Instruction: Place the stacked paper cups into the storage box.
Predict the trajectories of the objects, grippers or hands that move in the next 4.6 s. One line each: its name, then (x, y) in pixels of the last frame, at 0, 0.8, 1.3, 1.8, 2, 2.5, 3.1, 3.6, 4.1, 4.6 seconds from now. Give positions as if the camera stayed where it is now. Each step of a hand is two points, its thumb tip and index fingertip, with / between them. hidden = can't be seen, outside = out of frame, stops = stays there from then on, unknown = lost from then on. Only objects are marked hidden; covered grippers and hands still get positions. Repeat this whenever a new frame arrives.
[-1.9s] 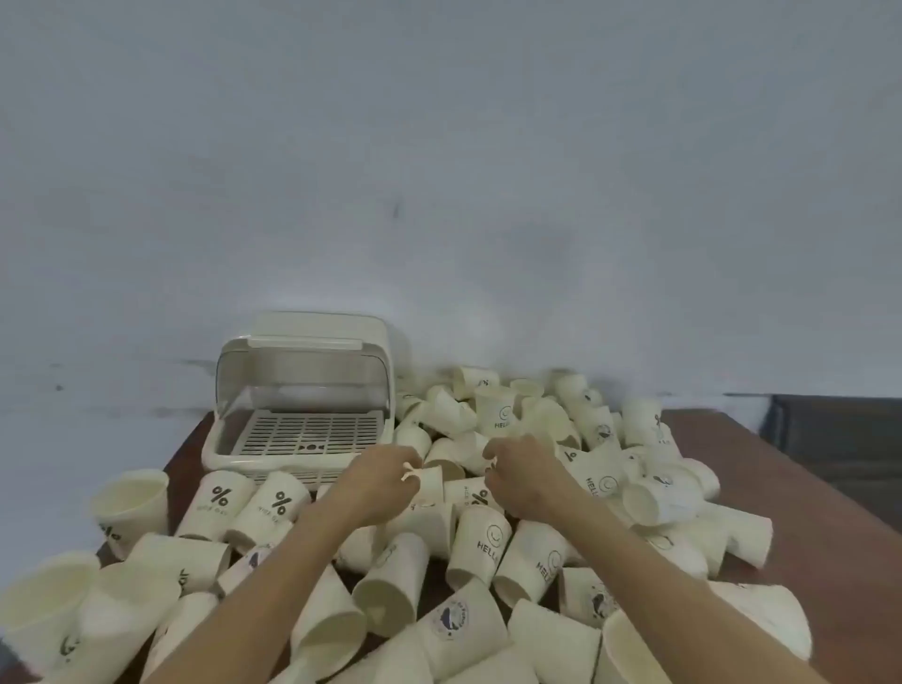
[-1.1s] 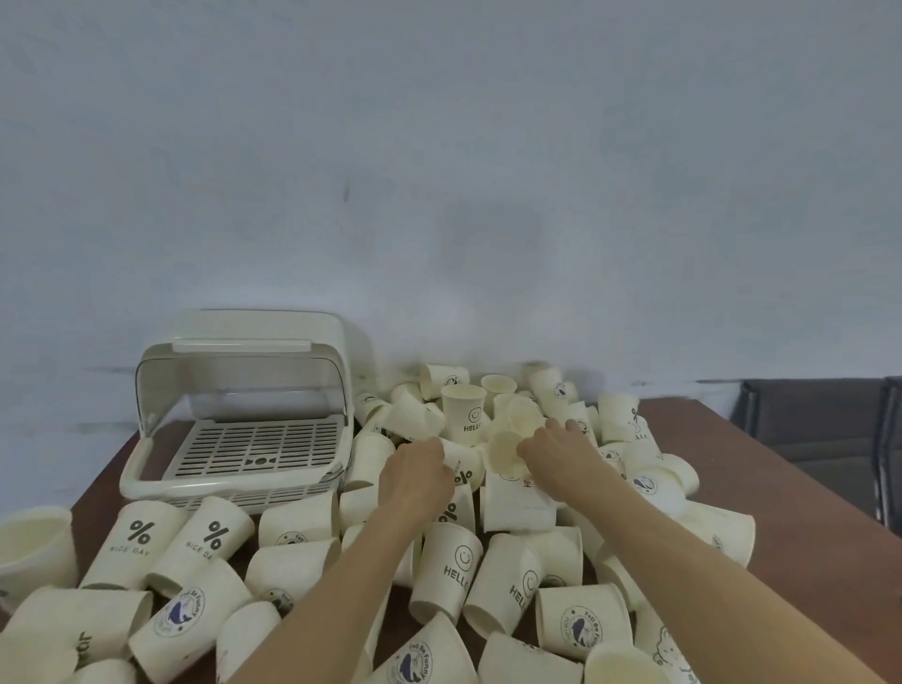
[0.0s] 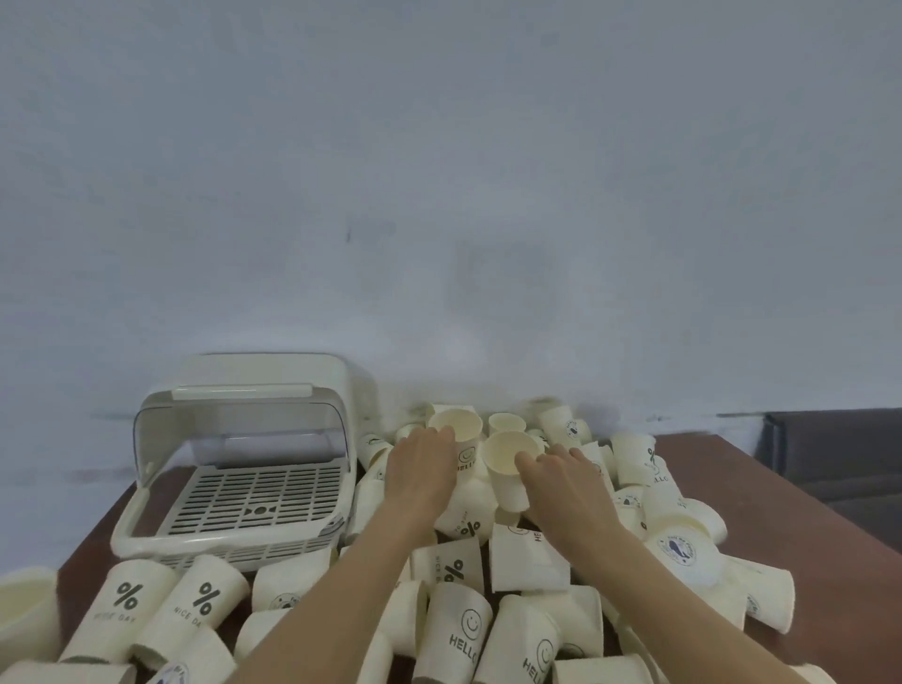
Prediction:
white HELLO smiley paper cup: (459, 439) (258, 475) (188, 494) (194, 504) (197, 504) (200, 503) (169, 497) (181, 509) stops
white paper cup: (509, 467) (361, 490) (296, 484) (259, 473) (255, 496) (260, 496) (248, 500) (255, 499) stops
left hand: (439, 438)/(444, 445) (238, 464)/(236, 491) (160, 511)/(174, 506) (157, 522)/(172, 520) (157, 526)/(174, 521) (156, 528)/(175, 524) (184, 510)/(186, 496) (235, 530)/(239, 512) (375, 544)/(372, 499) (440, 544)/(443, 509)
right hand: (554, 512)/(534, 493) (398, 504)/(393, 514) (335, 531)/(319, 531) (275, 496)/(265, 495) (276, 506)/(267, 513) (269, 511)/(268, 522) (252, 532)/(252, 519) (338, 549)/(335, 517) (475, 580)/(467, 539) (545, 562)/(526, 528)

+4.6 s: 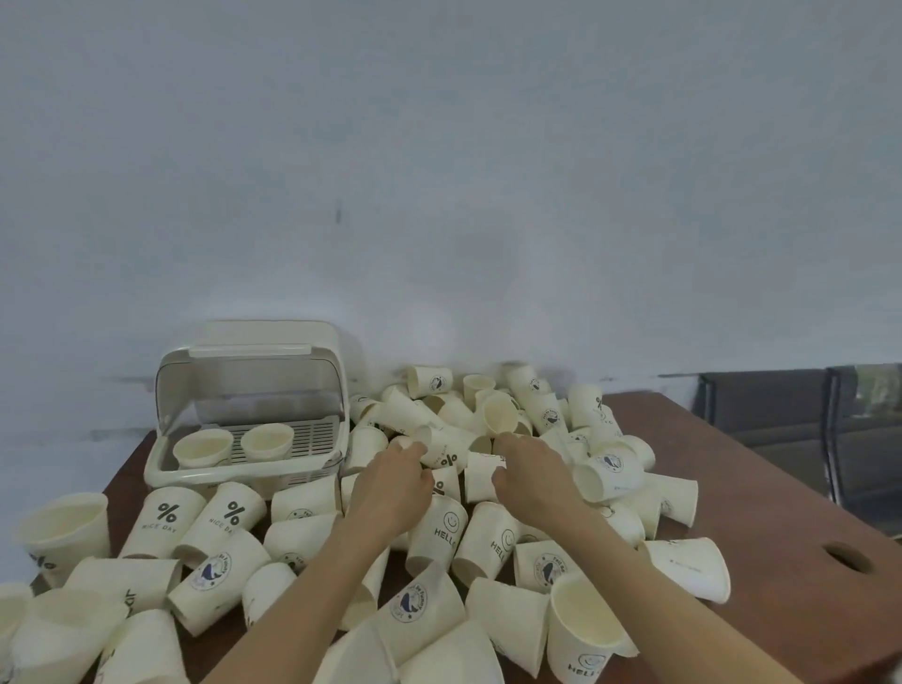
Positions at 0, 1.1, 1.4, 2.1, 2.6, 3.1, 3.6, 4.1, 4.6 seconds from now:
white HELLO smiley paper cup: (482, 477) (482, 477) (498, 473) (423, 454) (302, 442) (193, 420) (183, 404) (195, 423) (209, 440)
white HELLO smiley paper cup: (555, 446) (531, 447) (521, 423) (454, 409) (337, 405) (263, 406) (262, 437) stops
left hand: (427, 456)/(428, 434) (468, 479)/(460, 479) (465, 480)/(472, 489) (397, 435)/(405, 437) (276, 432)/(285, 440) (166, 423)/(180, 429) (163, 401)/(169, 408) (179, 429)/(185, 433) (198, 451)/(208, 449)
right hand: (506, 464)/(493, 444) (563, 446)/(555, 445) (552, 430)/(541, 435) (480, 410)/(472, 416) (359, 408)/(355, 413) (292, 417)/(283, 427) (290, 454)/(280, 458) (278, 464)/(274, 445) (272, 470)/(271, 447)

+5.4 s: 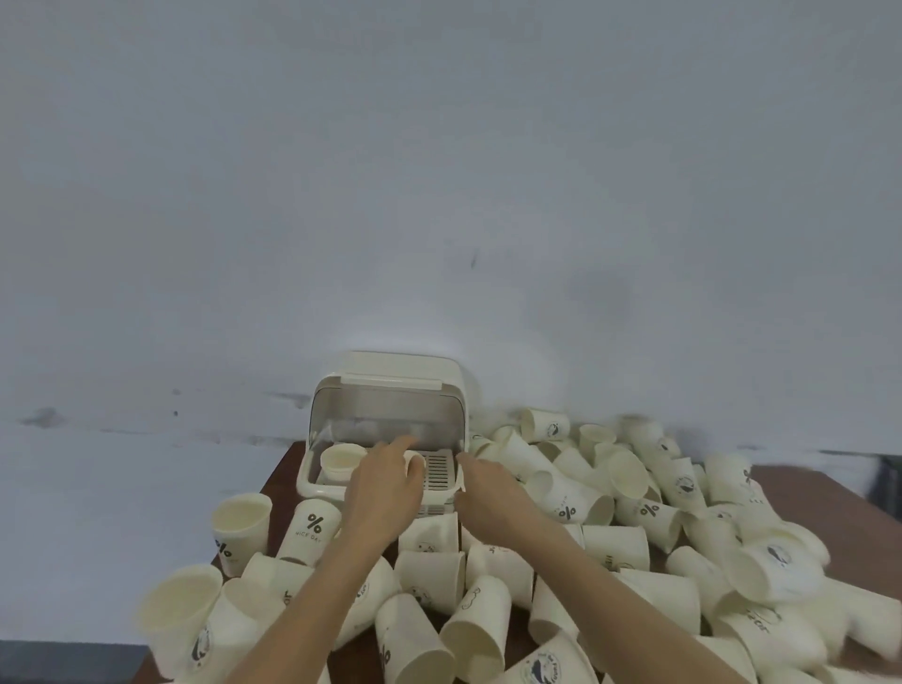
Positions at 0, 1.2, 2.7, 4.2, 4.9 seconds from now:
paper cup with round blue logo: (775, 568) (775, 568) (755, 562) (683, 514) (631, 482)
white printed paper cup: (623, 472) (623, 472) (623, 472) (640, 480) (580, 436)
left hand: (415, 448)/(415, 434) (510, 506)/(512, 484) (668, 556)/(667, 534) (613, 497)/(621, 486) (573, 438)/(565, 443)
right hand: (465, 488)/(455, 460) (560, 542)/(555, 525) (800, 554)/(797, 572) (698, 505)/(697, 518) (647, 477)/(646, 492)

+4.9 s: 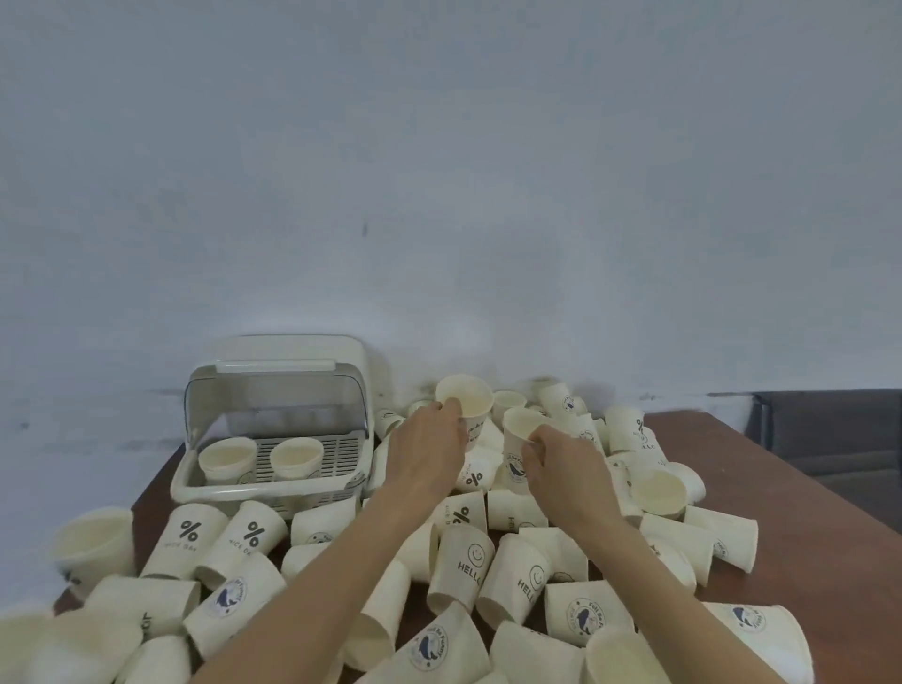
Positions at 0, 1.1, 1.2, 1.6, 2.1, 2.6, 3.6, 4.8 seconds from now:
paper cup with round blue logo: (520, 444) (318, 433) (300, 415) (281, 440) (290, 453) (288, 454) (296, 456) (296, 456)
white printed paper cup: (467, 405) (257, 447) (235, 446) (195, 440) (203, 410) (225, 444) (223, 460) (223, 460)
left hand: (459, 407)/(454, 413) (243, 447)/(248, 461) (220, 444)/(226, 458) (177, 441)/(185, 458) (182, 417)/(187, 432) (205, 450)/(211, 451) (229, 467)/(242, 458) (337, 501)/(353, 487)
right hand: (530, 438)/(531, 453) (330, 431)/(335, 449) (315, 421)/(323, 448) (301, 434)/(308, 452) (312, 467)/(308, 474) (309, 459)/(308, 464) (304, 483)/(292, 452) (388, 499)/(377, 472)

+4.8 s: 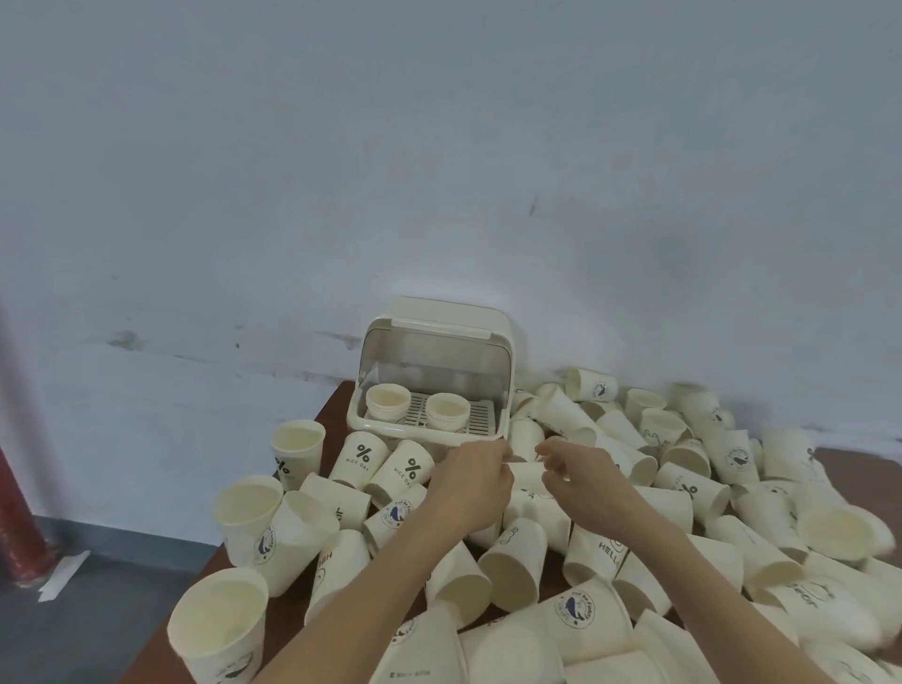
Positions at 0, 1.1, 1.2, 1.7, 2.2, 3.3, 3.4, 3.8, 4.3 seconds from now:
white HELLO smiley paper cup: (598, 553) (598, 553) (598, 553) (598, 553) (599, 551) (605, 511) (595, 496) (530, 450) (446, 426)
white HELLO smiley paper cup: (645, 582) (645, 582) (645, 582) (648, 576) (653, 551) (662, 516) (647, 505) (573, 461) (486, 415)
left hand: (502, 456)/(513, 447) (569, 492)/(577, 479) (575, 497)/(582, 483) (588, 508)/(597, 497) (601, 501)/(606, 490) (600, 466)/(596, 474) (585, 458)/(583, 467) (517, 425)/(516, 432) (430, 410)/(430, 416)
right hand: (546, 466)/(533, 439) (673, 501)/(654, 479) (690, 511)/(671, 489) (666, 536)/(671, 548) (679, 519)/(672, 530) (703, 506)/(683, 503) (683, 492)/(666, 492) (598, 446)/(590, 452) (511, 403)/(503, 405)

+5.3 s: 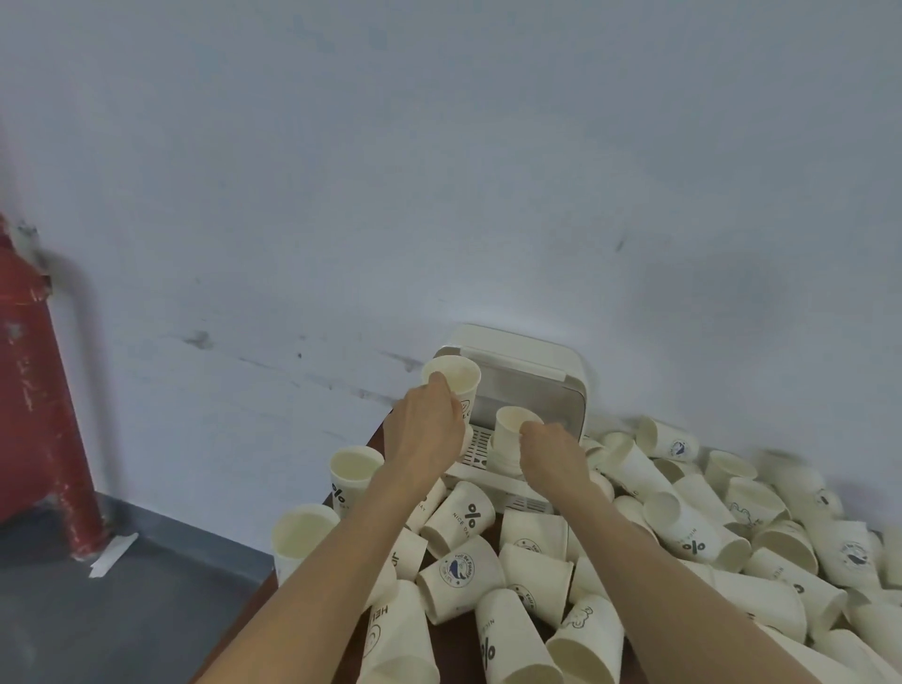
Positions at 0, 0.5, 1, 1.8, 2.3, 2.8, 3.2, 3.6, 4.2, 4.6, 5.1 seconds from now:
white HELLO smiley paper cup: (455, 388) (459, 404) (455, 423) (455, 427) (449, 434) stops
paper cup with round blue logo: (350, 589) (350, 589) (350, 589) (350, 589) (350, 589) (350, 589) (350, 589) (354, 576) (538, 527) (622, 554) (658, 556)
left hand: (447, 387)/(441, 395) (445, 402)/(443, 409) (447, 431)/(450, 428) (453, 435)/(459, 437) (494, 464)/(496, 472) (487, 489)/(490, 493) (409, 459)/(419, 465) (368, 459)/(384, 456) (448, 485)/(462, 485) (523, 549)/(538, 541) (557, 574)/(579, 566)
right hand: (534, 439)/(531, 443) (534, 465)/(525, 464) (526, 464)/(518, 465) (523, 470)/(509, 452) (524, 488)/(514, 470) (494, 544)/(485, 558) (380, 585)/(369, 558) (380, 576)/(375, 565) (566, 526)/(566, 537) (651, 558)/(654, 573) (684, 569)/(690, 586)

